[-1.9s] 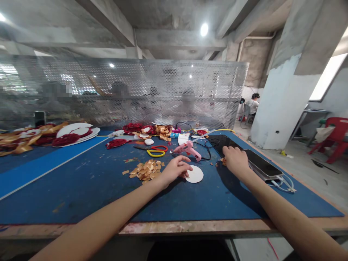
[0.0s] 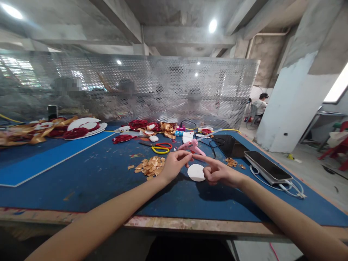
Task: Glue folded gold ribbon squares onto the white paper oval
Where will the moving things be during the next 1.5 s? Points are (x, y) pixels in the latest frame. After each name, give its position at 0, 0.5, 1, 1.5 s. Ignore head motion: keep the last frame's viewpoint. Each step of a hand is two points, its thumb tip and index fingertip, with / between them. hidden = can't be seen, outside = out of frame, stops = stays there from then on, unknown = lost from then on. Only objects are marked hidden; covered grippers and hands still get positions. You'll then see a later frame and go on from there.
right hand: (209, 181)/(193, 157) (209, 183)/(192, 157) (205, 188)/(190, 163) (210, 161)/(208, 159)

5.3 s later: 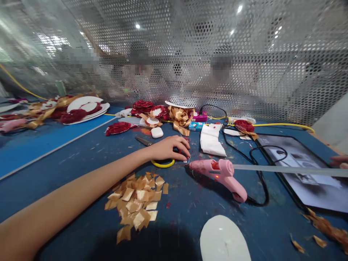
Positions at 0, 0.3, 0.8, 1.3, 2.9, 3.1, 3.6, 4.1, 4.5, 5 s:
left hand: (185, 160)/(189, 158) (187, 155)/(185, 157) (186, 141)/(184, 140) (185, 140)/(184, 146) (148, 190)/(158, 193) (146, 177)/(155, 182) (151, 174)/(156, 178) (165, 179)/(168, 180) (197, 208)/(197, 195) (217, 239)/(205, 218)

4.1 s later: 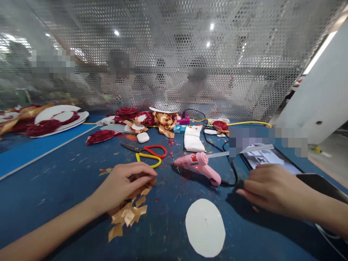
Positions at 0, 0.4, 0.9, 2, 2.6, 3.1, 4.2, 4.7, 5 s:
pink hot glue gun: (198, 162) (198, 162) (198, 162) (200, 159) (202, 157) stops
gold ribbon square: hidden hidden (189, 220) (190, 211) (191, 211) (190, 214) (190, 216) (191, 213) (191, 213)
left hand: (152, 177)/(155, 179) (180, 195)/(180, 186) (195, 215)/(188, 204) (195, 209)/(186, 204) (196, 207)/(187, 206) (194, 209)/(186, 209) (195, 211)/(187, 210) (197, 208)/(188, 209) (198, 208)/(188, 209)
right hand: (240, 190)/(255, 196) (217, 228)/(235, 236) (211, 188)/(204, 163) (212, 175)/(203, 160) (214, 174)/(206, 162) unknown

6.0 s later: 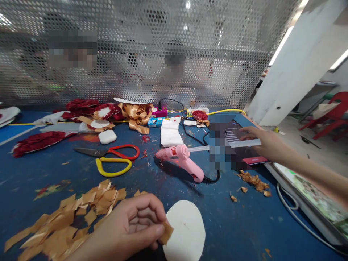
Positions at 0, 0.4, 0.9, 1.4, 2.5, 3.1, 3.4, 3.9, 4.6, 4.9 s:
left hand: (173, 226)/(164, 224) (172, 225)/(165, 224) (172, 225)/(165, 225) (171, 227)/(164, 226) (170, 227)/(164, 227) (172, 228)/(165, 226) (172, 227)/(165, 226) (172, 226)/(167, 208) (173, 227)/(165, 214) (174, 228)/(166, 215)
right hand: (253, 142)/(239, 133) (253, 142)/(241, 134) (252, 141)/(242, 135) (252, 142)/(242, 137) (251, 142)/(253, 143) (250, 143)/(252, 145) (250, 145)/(251, 147) (252, 155)/(251, 158) (256, 140)/(245, 133) (252, 140)/(242, 138)

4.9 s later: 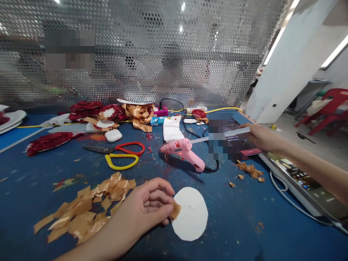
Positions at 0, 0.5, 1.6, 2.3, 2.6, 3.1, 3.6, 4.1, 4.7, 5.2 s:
pink hot glue gun: (183, 149) (183, 149) (183, 149) (183, 149) (183, 149) (182, 149) (244, 220) (233, 223) (232, 221) (234, 217)
gold ribbon square: (176, 210) (175, 212) (176, 210) (176, 211) (173, 201) (171, 199) (170, 197) (172, 201) stops
left hand: (180, 205)/(173, 198) (179, 206)/(173, 200) (180, 204)/(172, 197) (181, 207)/(173, 199) (176, 197)/(168, 191) (173, 195)/(166, 187) (170, 195)/(162, 189) (172, 199)/(165, 194) (173, 201)/(167, 197) (173, 201)/(167, 199)
right hand: (247, 134)/(238, 132) (247, 134)/(238, 133) (249, 134)/(238, 132) (249, 135)/(237, 133) (234, 133)/(228, 125) (185, 163)/(182, 158) (226, 199)/(219, 205) (227, 203)/(217, 213) (228, 203)/(221, 212) (229, 205)/(224, 211)

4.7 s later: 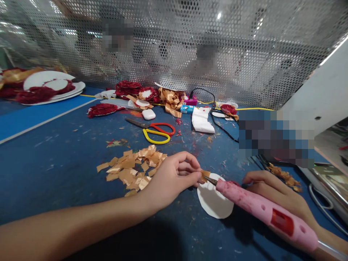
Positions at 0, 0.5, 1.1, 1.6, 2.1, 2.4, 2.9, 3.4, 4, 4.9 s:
pink hot glue gun: (262, 209) (263, 207) (262, 207) (260, 209) (256, 135) (217, 140) (221, 141) stops
gold ribbon square: (205, 175) (205, 176) (205, 175) (204, 174) (203, 173) (203, 175) (203, 174) (203, 175) (203, 176) (231, 189)
left hand: (205, 175)/(199, 170) (205, 175)/(199, 172) (205, 175)/(198, 172) (205, 173)/(197, 171) (203, 171)/(194, 167) (205, 174)/(194, 168) (204, 172)/(191, 156) (202, 172)/(193, 157) (202, 171)/(194, 160) (232, 187)/(218, 168)
right hand: (257, 193)/(246, 200) (256, 196)/(248, 201) (256, 197)/(250, 202) (262, 196)/(254, 204) (232, 143)/(219, 132) (213, 151)/(210, 147) (309, 125)/(298, 125) (285, 128)/(276, 137) (280, 134)/(274, 136) (245, 199)/(246, 198)

